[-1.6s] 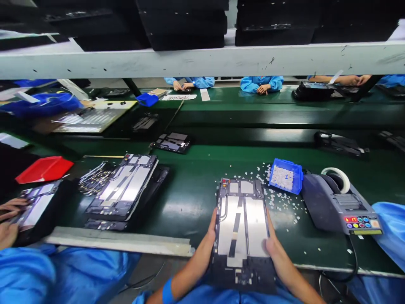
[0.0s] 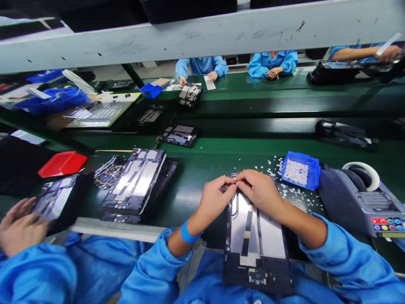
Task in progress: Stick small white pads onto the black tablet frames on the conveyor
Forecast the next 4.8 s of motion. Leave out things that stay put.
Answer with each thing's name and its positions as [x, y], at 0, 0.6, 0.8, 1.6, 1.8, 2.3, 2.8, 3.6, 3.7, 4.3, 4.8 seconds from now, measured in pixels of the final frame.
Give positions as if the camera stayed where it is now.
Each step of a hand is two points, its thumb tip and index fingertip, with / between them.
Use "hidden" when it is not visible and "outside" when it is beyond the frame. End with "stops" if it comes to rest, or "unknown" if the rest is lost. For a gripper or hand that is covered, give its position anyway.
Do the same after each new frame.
right hand: [238, 183]/[235, 185] [241, 181]/[240, 185] [240, 182]/[242, 187] [281, 171]/[282, 175] [301, 174]/[302, 178] [242, 186]/[241, 190] [290, 173]/[289, 177] [243, 177]/[246, 186] [242, 177]/[246, 185] stops

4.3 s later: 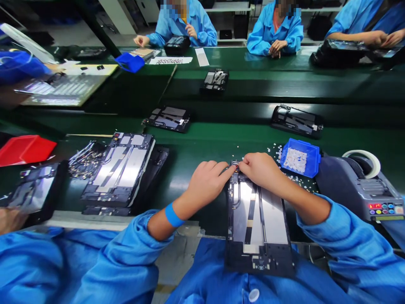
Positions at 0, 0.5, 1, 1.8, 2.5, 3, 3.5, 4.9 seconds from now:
black tablet frame with silver panels: [258, 218] [259, 218] [258, 218] [255, 220] [253, 219] [257, 214] [266, 214] [260, 218]
left hand: [227, 176]/[234, 168] [226, 176]/[234, 168] [228, 177]/[234, 168] [223, 167]/[233, 165] [228, 167]/[236, 164] [237, 161]/[233, 164] [232, 160]/[231, 161] [231, 179]/[233, 180]
right hand: [242, 163]/[246, 171] [241, 163]/[245, 170] [247, 165]/[242, 165] [250, 175]/[236, 175] [252, 174]/[238, 168] [332, 203]/[326, 204] [374, 215]/[374, 222] [249, 171]/[241, 169]

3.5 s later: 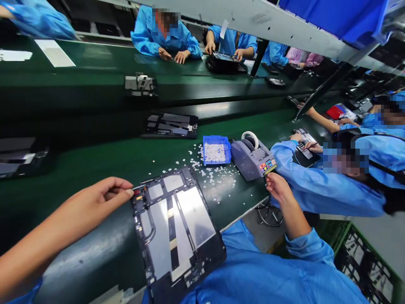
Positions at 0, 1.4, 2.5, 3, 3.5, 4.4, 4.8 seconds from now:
black tablet frame with silver panels: [177, 232] [126, 258] [142, 243] [144, 240] [148, 244] hidden hidden
black tablet frame with silver panels: hidden hidden hidden hidden hidden [166, 247] [181, 240]
left hand: [128, 190]/[129, 191] [133, 215]/[139, 213] [138, 193]/[140, 200] [139, 195]/[136, 198] [143, 192]/[141, 191] outside outside
right hand: [266, 176]/[269, 180] [158, 192]/[149, 193] [165, 190]/[153, 191] [165, 190]/[153, 190] [166, 189]/[153, 190] [168, 219]/[155, 200] [170, 193]/[162, 189]

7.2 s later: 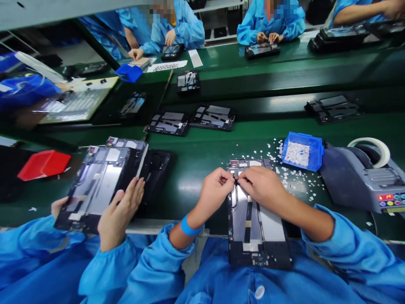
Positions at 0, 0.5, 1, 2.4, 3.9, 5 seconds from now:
left hand: [232, 181]/[231, 182] [232, 180]/[232, 182] [234, 181]/[234, 183] [234, 183]/[234, 184] [231, 178]/[232, 177] [221, 174]/[224, 169]
right hand: [242, 179]/[243, 182] [264, 168]/[264, 172] [242, 179]/[241, 183] [242, 181]/[242, 184] [242, 178]/[239, 179] [273, 164]/[270, 167]

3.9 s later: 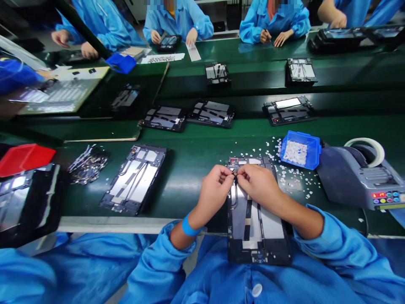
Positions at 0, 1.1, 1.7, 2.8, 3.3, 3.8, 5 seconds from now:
left hand: [231, 176]/[231, 175] [221, 171]/[224, 167] [226, 177]/[231, 170] [222, 178]/[233, 169] [224, 176]/[233, 169] [228, 166]/[230, 166] [231, 172]/[231, 176]
right hand: [241, 176]/[238, 177] [273, 162]/[269, 165] [240, 168]/[243, 174] [386, 193]/[381, 191] [378, 207]/[375, 209] unknown

